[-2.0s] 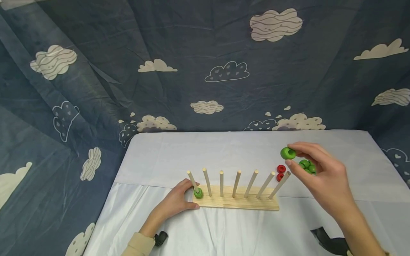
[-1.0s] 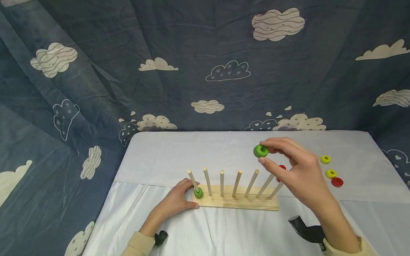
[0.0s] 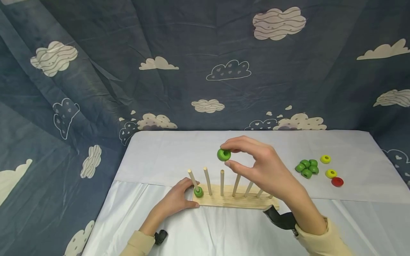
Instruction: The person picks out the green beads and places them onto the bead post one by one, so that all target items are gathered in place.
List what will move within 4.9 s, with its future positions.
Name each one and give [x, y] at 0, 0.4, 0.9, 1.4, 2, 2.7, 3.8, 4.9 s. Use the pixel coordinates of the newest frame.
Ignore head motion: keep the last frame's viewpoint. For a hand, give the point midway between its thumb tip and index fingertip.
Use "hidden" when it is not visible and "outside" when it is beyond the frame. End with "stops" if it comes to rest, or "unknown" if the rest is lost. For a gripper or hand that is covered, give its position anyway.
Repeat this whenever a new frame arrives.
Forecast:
green wooden bead: [224, 154] [208, 158] [194, 163] [188, 169] [190, 171] [198, 190] stops
right hand: [230, 158] [215, 160] [200, 166] [195, 170] [196, 173] [201, 168] [226, 201] [259, 208]

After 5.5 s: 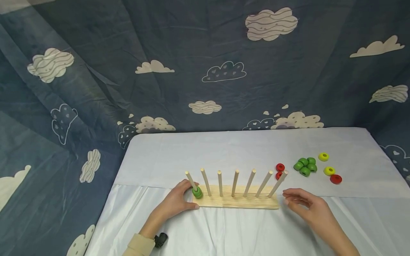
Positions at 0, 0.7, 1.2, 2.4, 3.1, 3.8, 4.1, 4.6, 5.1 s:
green wooden bead: [305, 171] [305, 171] [303, 170] [296, 171] [297, 168] [297, 167] [297, 165] [294, 159] [288, 152]
right hand: [288, 195] [309, 175] [306, 171] [298, 172] [297, 169] [299, 167] [298, 166] [296, 159] [292, 153]

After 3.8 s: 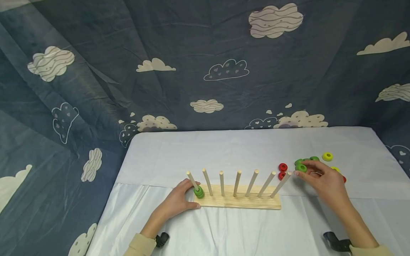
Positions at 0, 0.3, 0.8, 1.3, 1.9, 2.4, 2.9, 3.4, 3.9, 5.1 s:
green wooden bead: [301, 169] [301, 166] [298, 160] [293, 153] [286, 149] [278, 148] [267, 148] [253, 149] [235, 153] [201, 159]
right hand: [303, 168] [302, 166] [300, 159] [296, 154] [289, 152] [282, 151] [271, 152] [257, 153] [240, 156] [207, 162]

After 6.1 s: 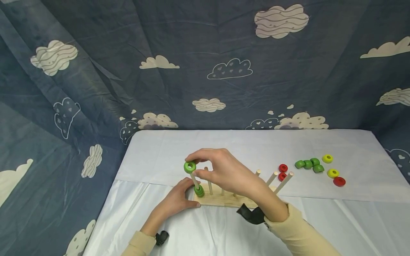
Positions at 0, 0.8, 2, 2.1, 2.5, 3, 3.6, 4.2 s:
green wooden bead: [190, 167] [190, 171] [198, 187] stops
right hand: [197, 169] [196, 174] [200, 184] [202, 187] [212, 201] [227, 207] [251, 208] [276, 205]

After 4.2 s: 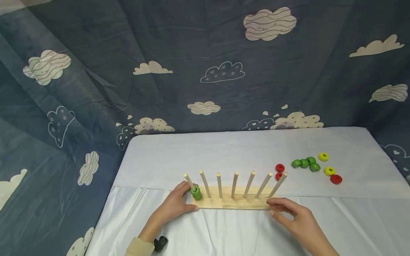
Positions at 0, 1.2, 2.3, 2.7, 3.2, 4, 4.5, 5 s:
green wooden bead: [315, 167] [315, 167] [312, 165] [311, 166] [310, 174] [303, 184] [306, 183] [306, 176]
right hand: [272, 205] [317, 171] [318, 166] [317, 168] [315, 174] [307, 184] [308, 180] [311, 175]

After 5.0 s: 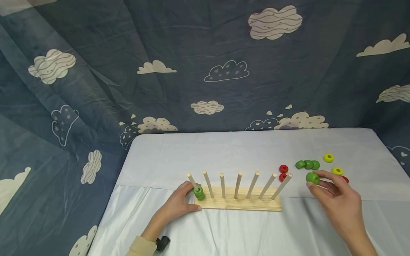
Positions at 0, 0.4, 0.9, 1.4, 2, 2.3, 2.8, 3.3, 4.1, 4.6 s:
green wooden bead: [313, 178] [313, 174] [310, 168] [304, 165] [294, 156] [285, 154] [271, 155] [257, 152] [229, 156] [213, 160]
right hand: [316, 176] [314, 173] [309, 167] [304, 164] [297, 157] [288, 157] [274, 158] [261, 157] [235, 160] [219, 164]

